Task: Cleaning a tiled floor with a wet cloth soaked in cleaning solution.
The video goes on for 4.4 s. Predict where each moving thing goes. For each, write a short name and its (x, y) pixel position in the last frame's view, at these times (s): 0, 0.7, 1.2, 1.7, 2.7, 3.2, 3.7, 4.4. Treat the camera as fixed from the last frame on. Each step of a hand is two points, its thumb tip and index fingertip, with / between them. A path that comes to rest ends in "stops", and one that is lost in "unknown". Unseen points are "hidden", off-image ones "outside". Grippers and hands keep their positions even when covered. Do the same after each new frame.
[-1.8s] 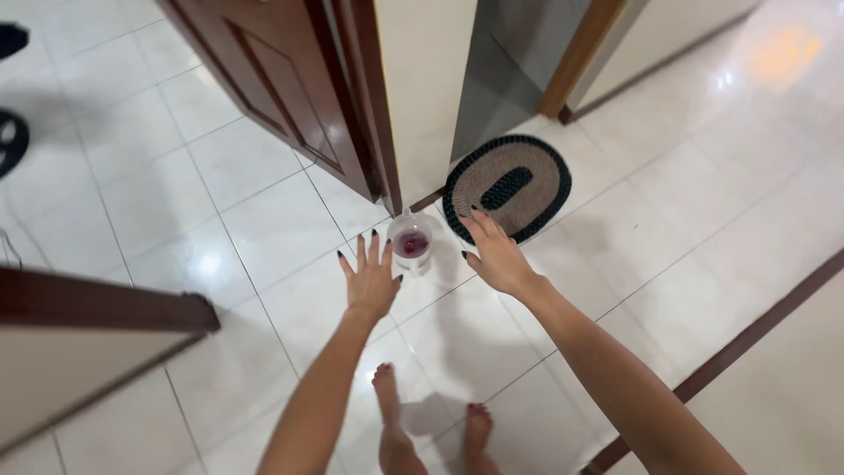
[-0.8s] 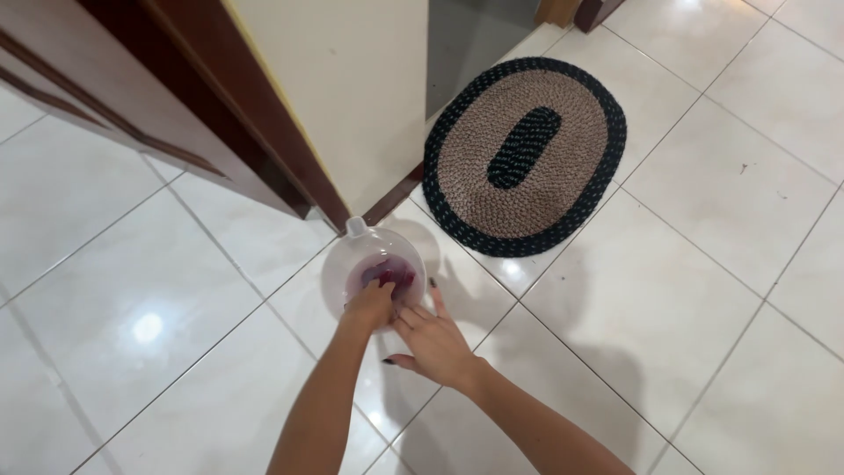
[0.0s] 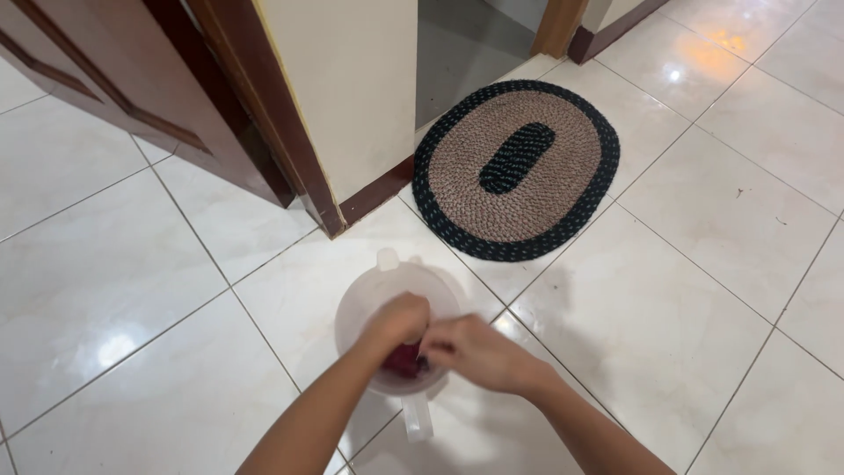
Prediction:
translucent plastic pitcher: (398, 330) (402, 354) stops
dark red cloth: (406, 356) (416, 340) (417, 325) (418, 305) (403, 292) (401, 305) (411, 316) (412, 326)
left hand: (417, 327)/(417, 323) (418, 314)/(415, 308) (423, 326)/(422, 323) (409, 250)/(420, 252) (400, 287)/(384, 276) (391, 283)/(376, 280) (405, 336)/(422, 291) (394, 345)/(412, 299)
right hand: (431, 357)/(427, 354) (451, 325)/(429, 294) (458, 319)/(437, 289) (433, 347)/(419, 297) (429, 277)/(428, 271) (400, 322)/(395, 292) (402, 357)/(397, 330) (408, 360)/(397, 315)

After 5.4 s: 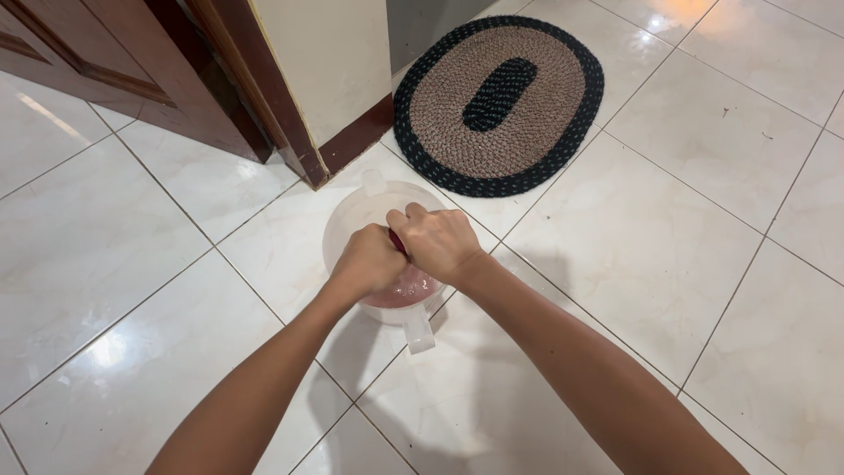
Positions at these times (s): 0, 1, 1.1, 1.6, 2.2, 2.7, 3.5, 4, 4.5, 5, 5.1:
translucent plastic pitcher: (390, 264) (390, 264) (390, 264) (390, 264) (390, 264) (390, 264) (402, 264) (321, 261) (287, 252) stops
dark red cloth: (397, 241) (391, 239) (392, 235) (410, 229) (405, 230) (395, 231) (424, 228) (346, 221) (462, 198) (446, 245) (452, 258)
left hand: (403, 259)/(397, 259) (409, 269)/(408, 270) (409, 263)/(407, 264) (396, 245)/(409, 173) (410, 247)/(405, 250) (414, 251)/(398, 254) (397, 263)/(394, 231) (305, 243)/(299, 210) (307, 182)/(303, 170) (436, 274)/(427, 229) (439, 292)/(421, 230)
right hand: (406, 236)/(406, 229) (405, 233)/(404, 221) (406, 234)/(404, 218) (418, 247)/(408, 234) (410, 217)/(408, 210) (402, 208)/(406, 203) (436, 238)/(446, 197) (362, 243)/(375, 195) (468, 215)/(496, 187) (461, 231)/(459, 201) (456, 228)/(449, 211)

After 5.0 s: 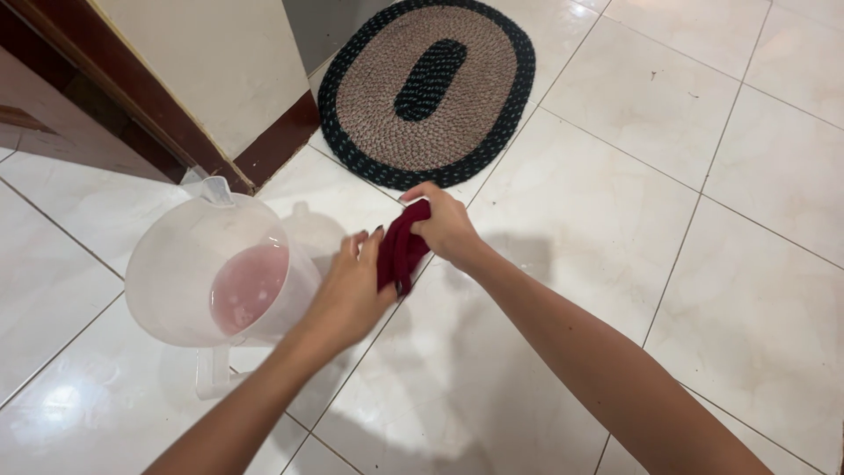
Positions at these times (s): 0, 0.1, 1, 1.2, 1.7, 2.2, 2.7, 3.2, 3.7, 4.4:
dark red cloth: (401, 247) (410, 260) (420, 310) (412, 301) (419, 285) (414, 284) (404, 275) (478, 190) (603, 188) (511, 170)
left hand: (393, 280)/(378, 234) (399, 297)/(373, 235) (386, 322)/(384, 286) (420, 348)/(405, 305) (458, 305)/(421, 259) (430, 320)/(419, 251) (423, 320)/(406, 258) (490, 223)/(488, 174) (529, 155)/(519, 137) (429, 163)/(435, 141)
right hand: (416, 229)/(411, 197) (410, 227)/(401, 210) (438, 275)/(443, 243) (427, 309)/(419, 268) (457, 289)/(432, 258) (457, 284)/(431, 268) (457, 290)/(425, 258) (509, 229)/(505, 192) (591, 208)/(610, 162) (492, 192)/(486, 149)

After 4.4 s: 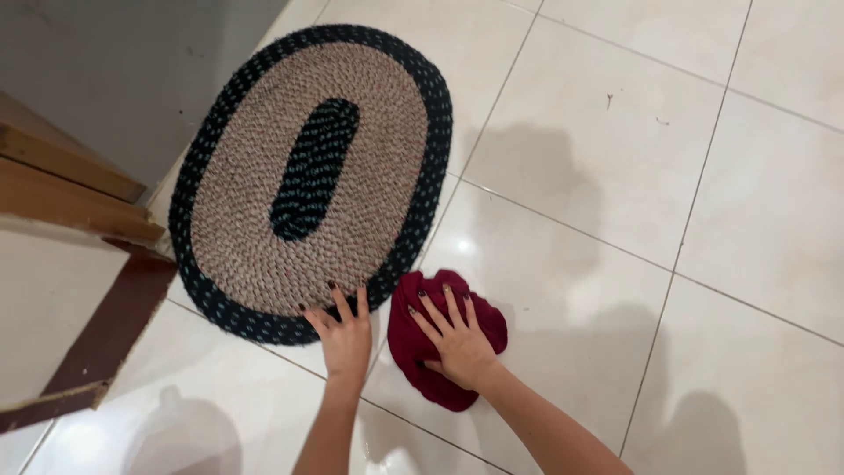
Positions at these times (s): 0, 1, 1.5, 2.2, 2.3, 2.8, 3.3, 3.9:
dark red cloth: (444, 336) (459, 334) (436, 333) (600, 471) (547, 435) outside outside outside
left hand: (353, 317)/(360, 287) (419, 373)/(393, 339) (550, 468)/outside outside outside outside outside outside
right hand: (422, 366)/(413, 311) (466, 360)/(425, 351) (440, 374)/(389, 357) (620, 471)/outside (555, 451)/outside outside outside outside

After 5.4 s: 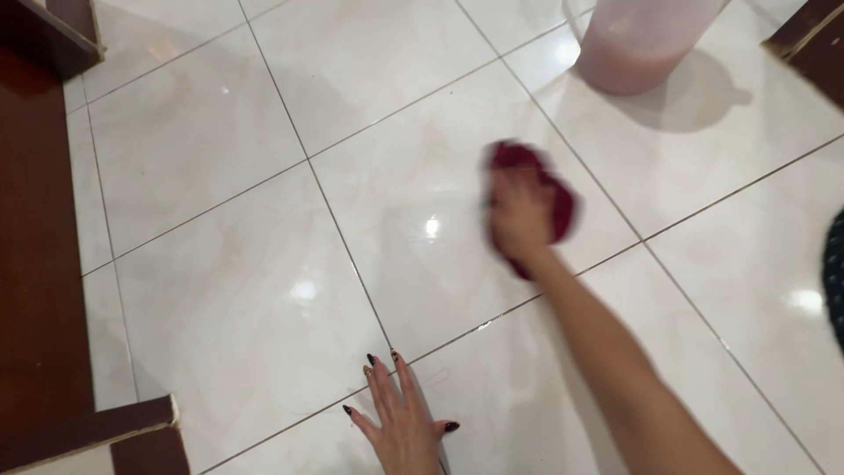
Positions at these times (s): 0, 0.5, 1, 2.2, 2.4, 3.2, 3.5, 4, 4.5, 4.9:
translucent plastic pitcher: (644, 34) (644, 34) (644, 34) outside (664, 0) (415, 202) (399, 216) (382, 234) (381, 232) (386, 216)
dark red cloth: (527, 207) (515, 385) (832, 328) (714, 210) (718, 210) (549, 327) (711, 314) (442, 465) (449, 385) outside
left hand: (454, 430)/(395, 356) (506, 452)/(465, 356) (580, 394)/(566, 299) outside (684, 9)/(690, 8) (454, 261)/(461, 258) (435, 284)/(444, 278) (423, 299)/(433, 296) (424, 300)/(432, 291) (423, 292)/(433, 264)
right hand: (497, 208)/(498, 175) (508, 425)/(488, 400) (780, 306)/(816, 270) (670, 209)/(680, 174) (676, 209)/(684, 175) (524, 350)/(513, 314) (656, 302)/(675, 267) outside (392, 420)/(378, 385) outside

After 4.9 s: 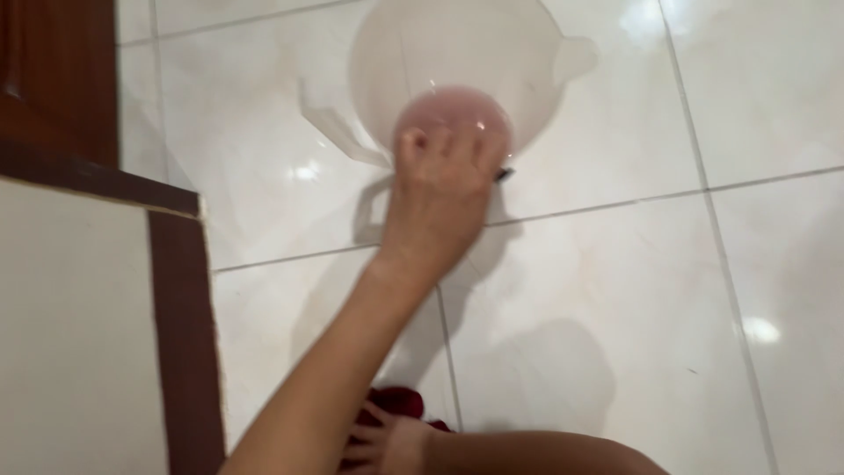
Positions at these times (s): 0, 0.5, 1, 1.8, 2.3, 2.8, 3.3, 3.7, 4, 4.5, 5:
translucent plastic pitcher: (455, 86) (446, 105) (451, 97) (455, 97) (474, 106) (539, 134) (620, 144) (645, 124) (621, 111) (664, 81) (639, 73)
dark red cloth: (389, 416) (521, 273) (390, 397) (428, 260) (428, 430) (784, 359) (832, 460) outside outside (789, 201) outside
left hand: (471, 170)/(492, 143) (496, 193)/(479, 167) (471, 181)/(486, 163) (473, 181)/(482, 173) (510, 199)/(513, 178) (588, 210)/(587, 207) (675, 219)/(671, 225) (678, 194)/(671, 201) (641, 184)/(639, 189) (675, 156)/(678, 159) (660, 149)/(650, 157)
right hand: outside/(340, 464) (483, 281)/(489, 244) (333, 407)/(313, 380) (398, 276)/(397, 254) outside/(414, 467) (715, 342)/(754, 315) (769, 446)/(800, 416) outside outside (731, 207)/(760, 171) outside

